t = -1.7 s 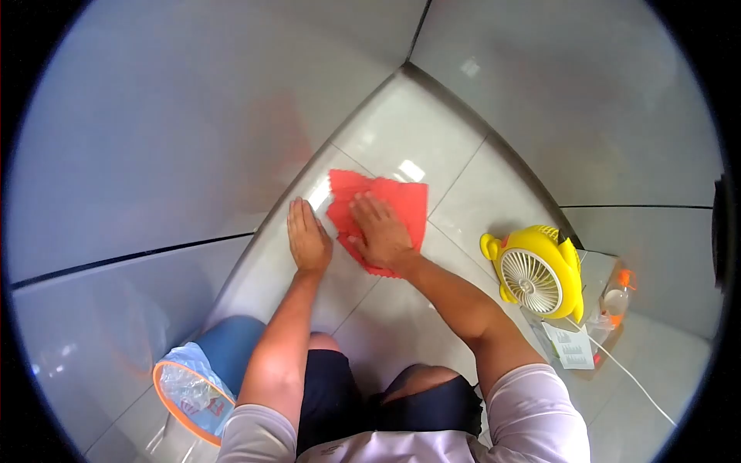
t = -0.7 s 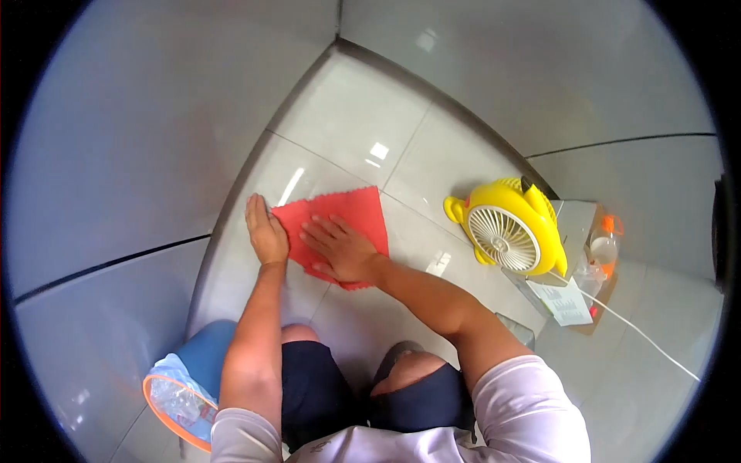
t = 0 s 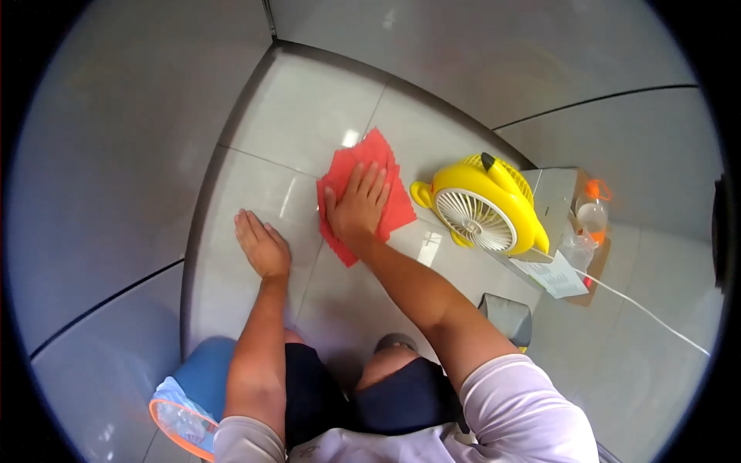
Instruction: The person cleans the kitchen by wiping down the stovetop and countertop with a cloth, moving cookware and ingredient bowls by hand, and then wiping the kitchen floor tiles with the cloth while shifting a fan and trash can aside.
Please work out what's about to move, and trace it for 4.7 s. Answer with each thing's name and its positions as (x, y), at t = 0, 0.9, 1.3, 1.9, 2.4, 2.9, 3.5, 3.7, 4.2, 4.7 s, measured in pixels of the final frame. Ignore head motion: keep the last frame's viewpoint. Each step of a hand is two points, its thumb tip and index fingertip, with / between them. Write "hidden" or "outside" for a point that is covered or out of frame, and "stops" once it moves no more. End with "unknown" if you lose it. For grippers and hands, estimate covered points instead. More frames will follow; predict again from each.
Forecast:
red cleaning cloth: (364, 197) (375, 280) (375, 280) (375, 280) (375, 280) (375, 280) (375, 280) (370, 279) (361, 323) (358, 319)
yellow desk fan: (482, 212) (490, 214) (508, 190) (513, 185) (517, 187) (490, 186) (502, 191) stops
left hand: (266, 225)/(248, 211) (443, 214)/(433, 165) (446, 203)/(435, 167) (450, 192)/(453, 157) (463, 219)/(465, 195) (425, 196)/(423, 176) (414, 239)/(416, 217) (373, 289)/(374, 260) (351, 340)/(359, 312) (304, 345)/(317, 311)
right hand: (329, 188)/(364, 164) (484, 269)/(511, 256) (493, 235)/(519, 217) (481, 227)/(507, 219) (477, 220)/(506, 213) (469, 221)/(493, 207) (451, 258)/(465, 241) (429, 285)/(437, 270) (423, 369)/(425, 354) (329, 323)/(334, 298)

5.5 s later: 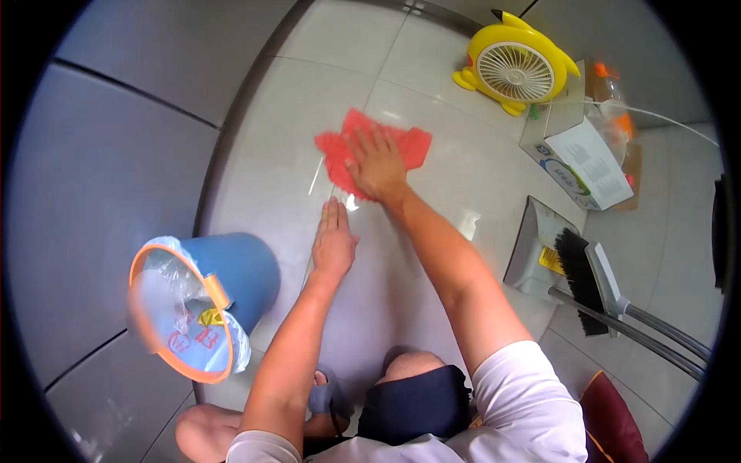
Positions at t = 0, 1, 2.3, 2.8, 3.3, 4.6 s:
red cleaning cloth: (370, 153) (362, 253) (360, 219) (311, 138) (283, 116) (240, 223)
blue trash can with orange rim: (203, 301) (216, 271) (385, 41) stops
left hand: (353, 237)/(340, 202) (220, 318)/(209, 305) (295, 202)/(295, 181) (278, 211)/(271, 193) (279, 213)/(274, 195) (242, 233)/(228, 211)
right hand: (351, 158)/(353, 130) (276, 222)/(270, 215) (346, 228)/(346, 200) (301, 131)/(316, 109) (267, 124)/(278, 97) (241, 229)/(237, 205)

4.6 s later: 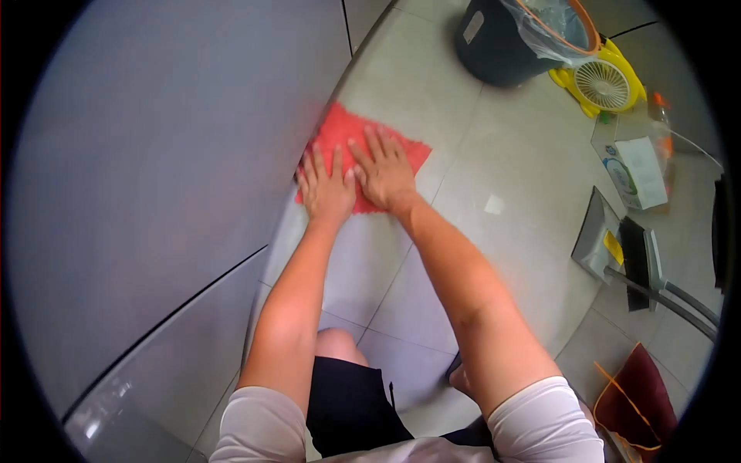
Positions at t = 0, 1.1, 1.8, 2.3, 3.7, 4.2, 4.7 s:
red cleaning cloth: (360, 159) (461, 155) (457, 280) (484, 237) (520, 274) (536, 282) (565, 286)
left hand: (351, 172)/(335, 145) (457, 155)/(450, 128) (450, 291)/(456, 266) (480, 240)/(477, 213) (504, 288)/(518, 276) (524, 299)/(535, 282) (553, 302)/(565, 288)
right hand: (356, 167)/(352, 140) (460, 155)/(460, 134) (458, 291)/(467, 269) (487, 235)/(493, 213) (522, 276)/(539, 263) (538, 281)/(550, 267) (578, 290)/(580, 286)

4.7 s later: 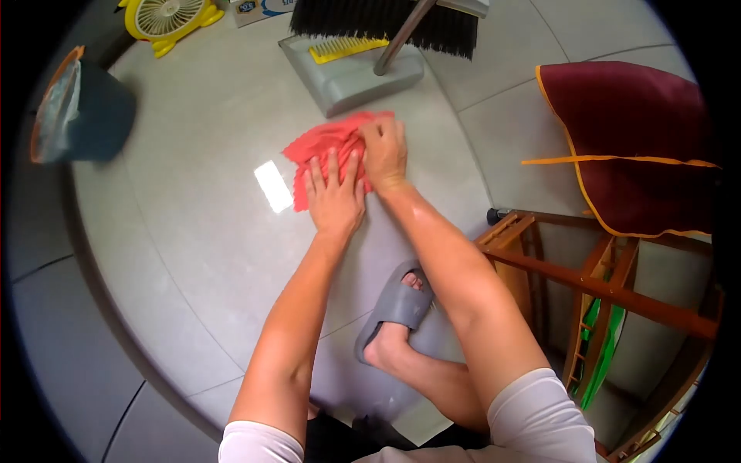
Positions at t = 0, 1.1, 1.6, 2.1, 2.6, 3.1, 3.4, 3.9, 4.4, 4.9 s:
red cleaning cloth: (337, 156) (356, 207) (411, 116) (408, 188) (369, 221) (438, 172) (394, 206) (295, 230) stops
gray broom and dustpan set: (357, 51) (357, 51) (357, 51) (357, 51) (357, 51) (357, 51) (357, 51) (357, 51) (351, 53) (406, 122)
left hand: (362, 179)/(354, 152) (343, 249)/(332, 216) (421, 151)/(414, 119) (393, 220)/(390, 184) (358, 262)/(351, 229) (420, 192)/(429, 166) (364, 233)/(373, 201) (284, 246)/(270, 205) (323, 161)/(303, 123) (369, 190)/(344, 150)
right hand: (366, 134)/(361, 129) (348, 199)/(369, 168) (417, 106)/(432, 88) (405, 185)/(441, 177) (365, 219)/(395, 194) (448, 164)/(473, 173) unknown

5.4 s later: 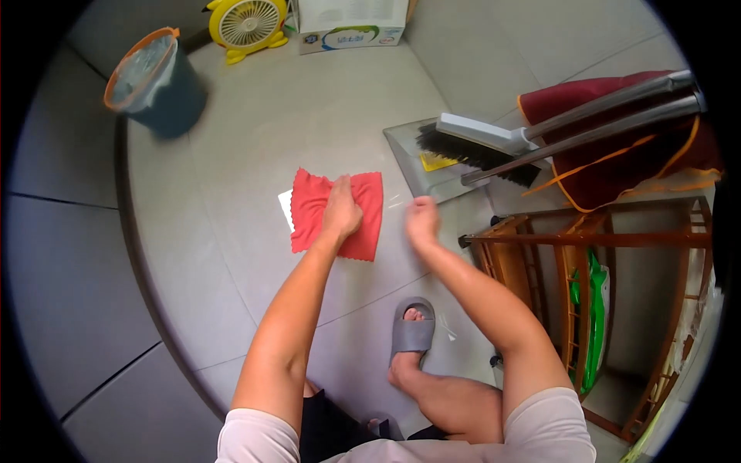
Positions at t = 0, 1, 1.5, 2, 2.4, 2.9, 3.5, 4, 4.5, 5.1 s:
red cleaning cloth: (336, 214) (369, 106) (400, 88) (389, 77) (353, 76) (301, 143) (315, 272) (321, 282) (318, 284) (312, 262)
left hand: (349, 203)/(345, 177) (308, 111)/(297, 99) (307, 112)/(296, 101) (307, 109)/(295, 99) (304, 110)/(295, 99) (268, 156)/(265, 133) (287, 293)/(281, 273) (296, 314)/(286, 294) (294, 319)/(285, 295) (299, 294)/(282, 277)
right hand: (408, 204)/(418, 199) (371, 83)/(396, 89) (402, 66)/(418, 66) (379, 65)/(376, 55) (339, 63)/(332, 54) (285, 147)/(270, 144) (299, 291)/(283, 281) (388, 305)/(375, 298) (303, 313)/(292, 289) (300, 282)/(281, 262)

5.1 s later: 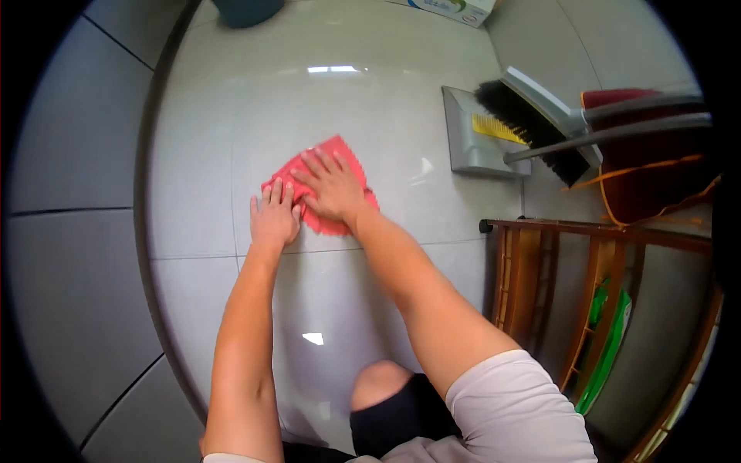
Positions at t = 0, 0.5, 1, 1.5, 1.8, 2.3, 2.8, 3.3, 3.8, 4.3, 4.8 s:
red cleaning cloth: (324, 188) (392, 228) (378, 282) (409, 257) (404, 313) (431, 263) (428, 318) (353, 268) (364, 287) (321, 191) (284, 285)
left hand: (297, 208)/(287, 186) (364, 230)/(366, 204) (351, 295)/(352, 269) (390, 259)/(391, 230) (384, 317)/(391, 290) (403, 272)/(411, 242) (403, 313)/(417, 295) (292, 304)/(287, 280) (253, 279)/(231, 259) unknown
right hand: (303, 196)/(293, 167) (374, 225)/(384, 195) (356, 287)/(362, 256) (396, 249)/(410, 221) (390, 310)/(408, 285) (414, 260)/(425, 232) (416, 305)/(441, 286) (329, 259)/(354, 234) (348, 274)/(373, 255) (300, 185)/(307, 158) (266, 291)/(261, 261)

